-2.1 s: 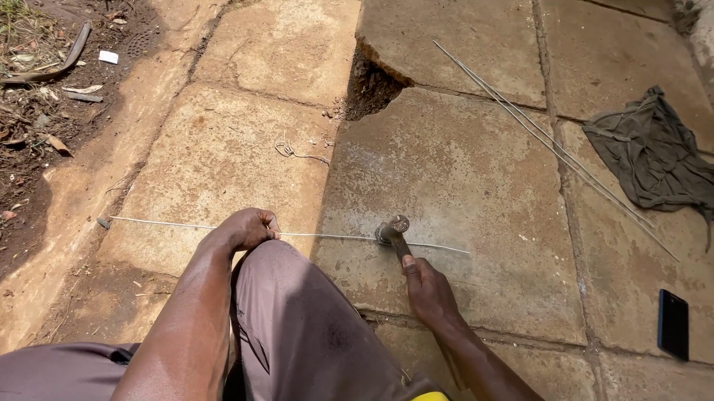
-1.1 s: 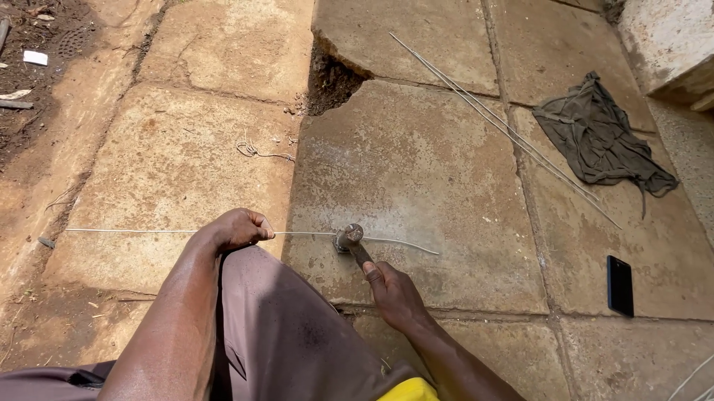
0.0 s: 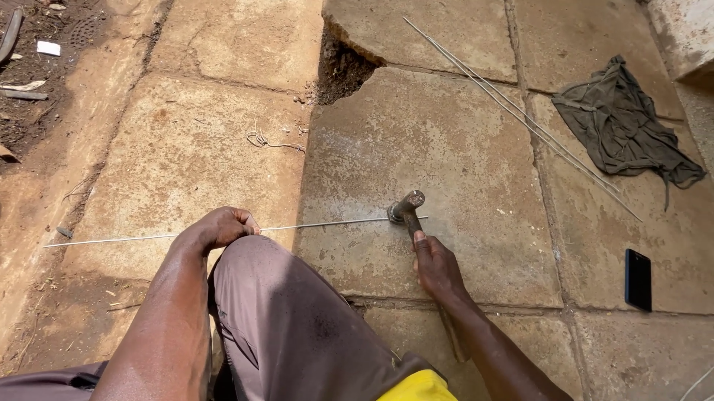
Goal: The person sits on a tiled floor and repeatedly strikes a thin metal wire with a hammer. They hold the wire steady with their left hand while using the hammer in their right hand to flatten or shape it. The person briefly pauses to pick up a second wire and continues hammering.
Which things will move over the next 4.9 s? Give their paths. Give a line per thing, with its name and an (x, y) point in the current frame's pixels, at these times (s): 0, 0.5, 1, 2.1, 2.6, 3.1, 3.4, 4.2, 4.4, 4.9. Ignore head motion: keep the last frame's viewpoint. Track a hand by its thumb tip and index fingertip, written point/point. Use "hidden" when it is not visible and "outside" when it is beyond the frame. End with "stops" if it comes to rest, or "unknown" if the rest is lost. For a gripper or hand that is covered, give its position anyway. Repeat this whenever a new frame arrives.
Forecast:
metal hammer: (417, 234) (451, 237) (443, 238) (447, 238) (450, 240) (448, 230) (452, 228) (446, 227) (426, 229) (401, 233)
thin metal wire: (236, 232) (224, 229) (221, 228) (237, 226) (235, 228) (236, 226) (241, 227) (236, 228) (231, 229) (243, 229)
right hand: (423, 234)/(413, 253) (456, 241)/(444, 257) (450, 241)/(436, 260) (454, 241)/(439, 261) (456, 242)/(444, 260) (455, 227)/(440, 247) (458, 226)/(442, 245) (452, 227)/(437, 248) (432, 230)/(421, 251) (406, 236)/(398, 256)

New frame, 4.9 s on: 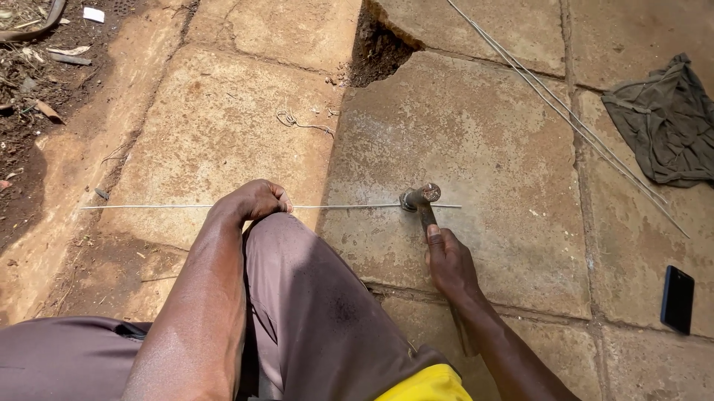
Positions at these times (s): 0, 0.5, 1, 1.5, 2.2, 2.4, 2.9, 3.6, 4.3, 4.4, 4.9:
metal hammer: (431, 225) (405, 223) (408, 250) (436, 237) (475, 233) (466, 235) (493, 231) (493, 245) (498, 242) (500, 240) (460, 295)
thin metal wire: (272, 207) (280, 207) (290, 208) (289, 207) (279, 205) (276, 205) (276, 206) (283, 205) (283, 205) (287, 204) (297, 201)
left hand: (288, 210)/(285, 212) (292, 210)/(289, 211) (294, 211)/(298, 215) (295, 212)/(301, 215) (301, 212)/(301, 217) (299, 211)/(297, 218) (299, 211)/(297, 218) (299, 211)/(300, 217) (299, 210)/(301, 216) (300, 210)/(301, 215) (303, 205)/(300, 211)
right hand: (436, 228)/(426, 249) (411, 223)/(401, 243) (417, 253)/(405, 271) (442, 239)/(432, 257) (480, 237)/(464, 255) (471, 240)/(455, 257) (502, 233)/(480, 252) (498, 247)/(480, 264) (503, 246)/(486, 263) (507, 244)/(486, 261) (465, 307)/(460, 316)

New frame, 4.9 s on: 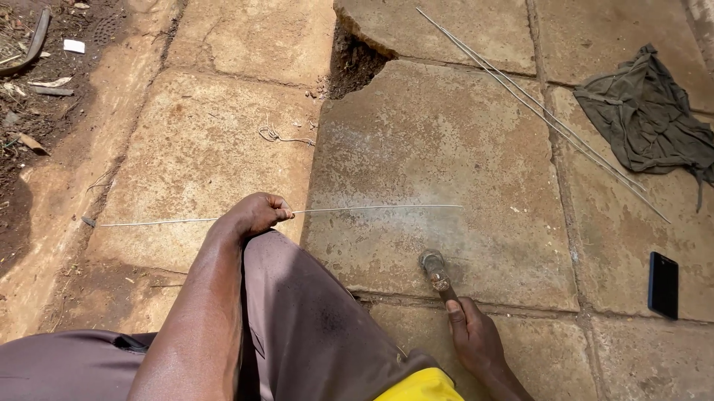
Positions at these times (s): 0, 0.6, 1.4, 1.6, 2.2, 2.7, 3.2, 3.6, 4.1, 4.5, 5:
metal hammer: (448, 295) (430, 281) (429, 221) (447, 220) (462, 216) (473, 215) (445, 281) (526, 346) (492, 301) (505, 296) (462, 285)
thin metal wire: (283, 213) (280, 221) (280, 219) (280, 217) (277, 219) (278, 217) (314, 199) (519, 269) (692, 341) hidden hidden
left hand: (289, 216)/(288, 222) (285, 225)/(290, 228) (290, 223)/(294, 227) (290, 223)/(297, 224) (293, 221)/(293, 226) (289, 222)/(293, 225) (319, 203)/(327, 199) (495, 269)/(504, 262) (482, 313)/(483, 313) (493, 303)/(503, 305) unknown
right hand: (453, 306)/(450, 316) (436, 284)/(431, 309) (438, 222)/(427, 242) (457, 223)/(442, 242) (467, 218)/(454, 238) (480, 215)/(466, 236) (450, 284)/(450, 282) (542, 274)/(525, 268) outside (688, 310)/(699, 306) (629, 216)/(647, 202)

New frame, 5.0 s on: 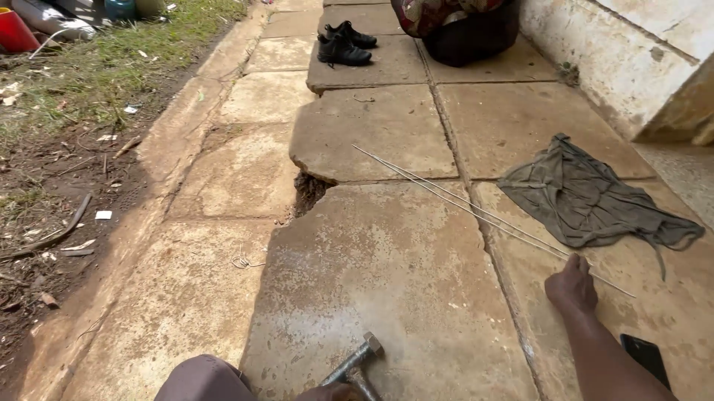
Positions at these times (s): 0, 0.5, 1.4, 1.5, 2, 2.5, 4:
metal hammer: outside (311, 400) (215, 381) (230, 380) (283, 364) (277, 370) (293, 349)
thin metal wire: (469, 211) (380, 226) outside outside outside outside (18, 334)
right hand: (560, 278)/(575, 259) (475, 288)/(474, 282) outside/(235, 371) outside/(244, 376) (275, 372)/(277, 389) (270, 374)/(275, 395) (289, 349)/(295, 374)

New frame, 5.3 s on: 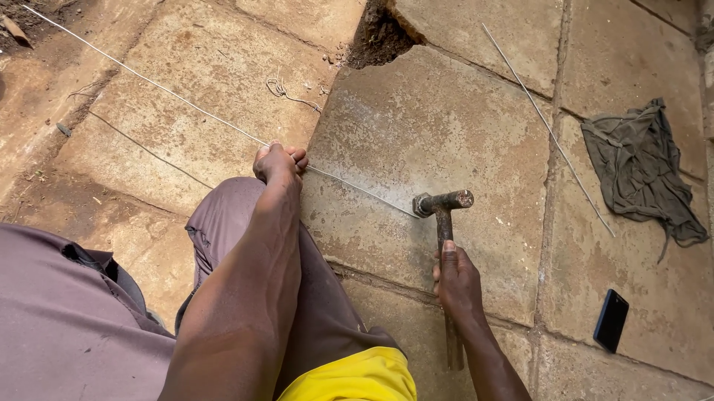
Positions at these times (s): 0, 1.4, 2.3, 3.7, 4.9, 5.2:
metal hammer: (446, 241) (434, 232) (450, 233) (398, 239) (393, 226) (377, 224)
thin metal wire: (225, 123) (210, 128) (214, 125) (222, 130) (232, 137) (246, 141)
right hand: (452, 245)/(434, 262) (438, 236)/(427, 254) (457, 237)/(440, 256) (403, 242)/(397, 260) (399, 230)/(391, 251) (383, 229)/(378, 249)

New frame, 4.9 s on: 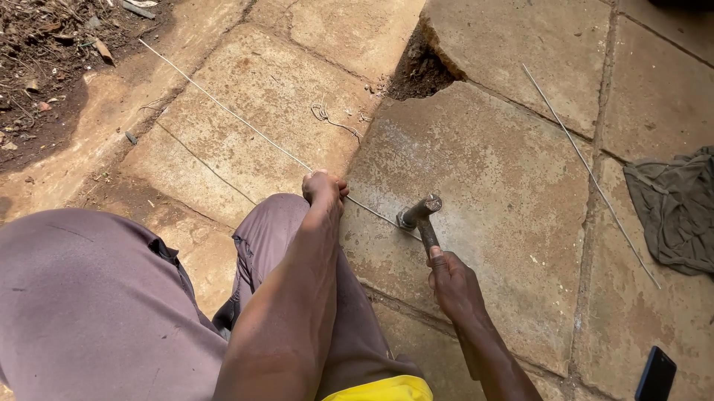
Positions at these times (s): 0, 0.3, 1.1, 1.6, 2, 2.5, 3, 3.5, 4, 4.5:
metal hammer: (433, 246) (417, 243) (446, 263) (449, 261) (442, 258) (460, 267) (475, 283) (487, 297) (493, 306) (469, 329)
thin metal wire: (286, 154) (298, 158) (305, 164) (285, 150) (275, 143) (273, 136) (272, 138) (280, 139) (279, 140) (297, 156)
right hand: (439, 250)/(428, 270) (423, 248)/(416, 267) (451, 270)/(436, 281) (453, 266)/(438, 277) (446, 266)/(436, 276) (463, 275)/(450, 288) (478, 289)/(463, 303) (491, 304)/(476, 315) (498, 313)/(477, 324) (473, 341)/(470, 348)

